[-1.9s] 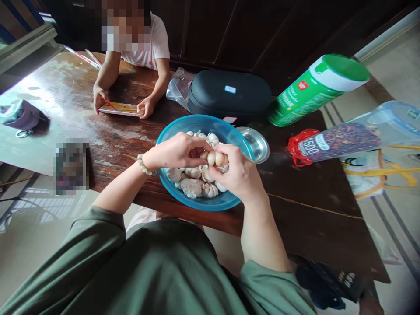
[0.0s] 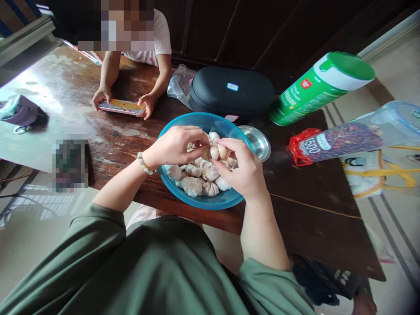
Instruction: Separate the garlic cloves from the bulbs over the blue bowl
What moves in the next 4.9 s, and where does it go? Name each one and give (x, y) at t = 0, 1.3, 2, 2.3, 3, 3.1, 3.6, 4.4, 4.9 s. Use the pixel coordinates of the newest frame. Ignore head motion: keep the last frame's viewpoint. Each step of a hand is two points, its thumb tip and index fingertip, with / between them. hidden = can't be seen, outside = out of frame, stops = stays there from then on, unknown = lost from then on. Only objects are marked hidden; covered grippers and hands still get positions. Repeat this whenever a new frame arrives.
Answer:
left hand: (206, 149)/(206, 148) (201, 143)/(196, 146) (203, 148)/(202, 151) (200, 137)/(193, 143) (203, 150)/(200, 152) (202, 150)/(201, 152) (205, 144)/(204, 146) (203, 144)/(202, 144) (211, 150)/(206, 146)

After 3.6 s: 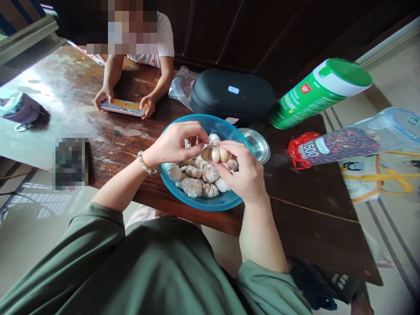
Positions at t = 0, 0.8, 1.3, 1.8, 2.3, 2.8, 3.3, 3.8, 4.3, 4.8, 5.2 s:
left hand: (206, 146)/(205, 147) (205, 145)/(203, 146) (212, 151)/(207, 147) (208, 151)/(209, 150) (211, 155)/(207, 154) (207, 156)/(206, 155) (206, 156)/(206, 156) (204, 156)/(204, 156) (204, 153)/(200, 155) (204, 151)/(199, 153) (206, 154)/(205, 153)
right hand: (215, 162)/(219, 144) (215, 163)/(221, 145) (215, 162)/(222, 144) (217, 162)/(220, 146) (217, 164)/(212, 151) (217, 165)/(211, 152) (216, 165)/(211, 152) (217, 164)/(212, 148) (217, 163)/(213, 149) (219, 160)/(224, 145) (217, 164)/(219, 147)

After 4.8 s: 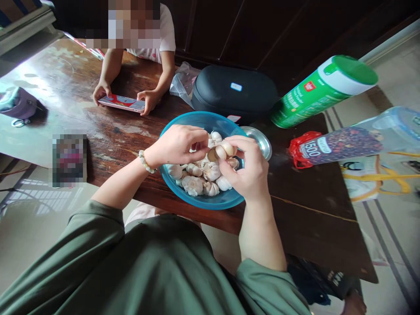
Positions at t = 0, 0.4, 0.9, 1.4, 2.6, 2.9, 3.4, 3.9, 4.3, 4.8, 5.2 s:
partly peeled garlic bulb: (222, 151) (219, 153) (217, 154) (216, 156) (216, 154) (215, 154) (214, 154) (215, 155) (214, 155) (214, 152) (215, 152)
left hand: (206, 149)/(201, 151) (208, 152)/(207, 151) (205, 150)/(202, 152) (210, 152)/(210, 150) (208, 152)/(207, 150) (206, 150)/(205, 150) (205, 148)/(200, 150) (208, 152)/(204, 150) (207, 152)/(204, 151) (202, 147)/(204, 148) (202, 143)/(204, 147)
right hand: (221, 159)/(227, 143) (219, 162)/(222, 145) (218, 162)/(217, 147) (217, 163)/(215, 149) (222, 160)/(216, 146) (221, 161)/(213, 148) stops

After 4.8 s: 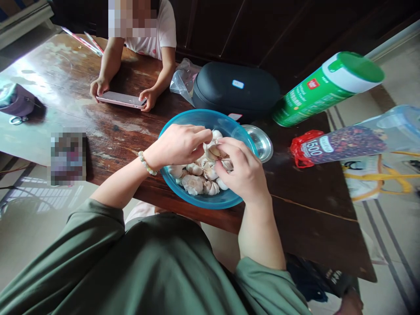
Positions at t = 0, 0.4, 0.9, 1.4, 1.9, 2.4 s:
partly peeled garlic bulb: (215, 151) (215, 151) (244, 165) (244, 159) (244, 159) (227, 159)
left hand: (203, 146)/(204, 146) (203, 142)/(204, 146) (217, 143)/(209, 149) (216, 152)/(210, 158) (216, 156)/(210, 163) (204, 147)/(201, 151)
right hand: (220, 159)/(213, 146) (220, 160)/(213, 146) (253, 167)/(254, 145) (253, 159)/(249, 141) (255, 159)/(251, 141) (229, 161)/(233, 145)

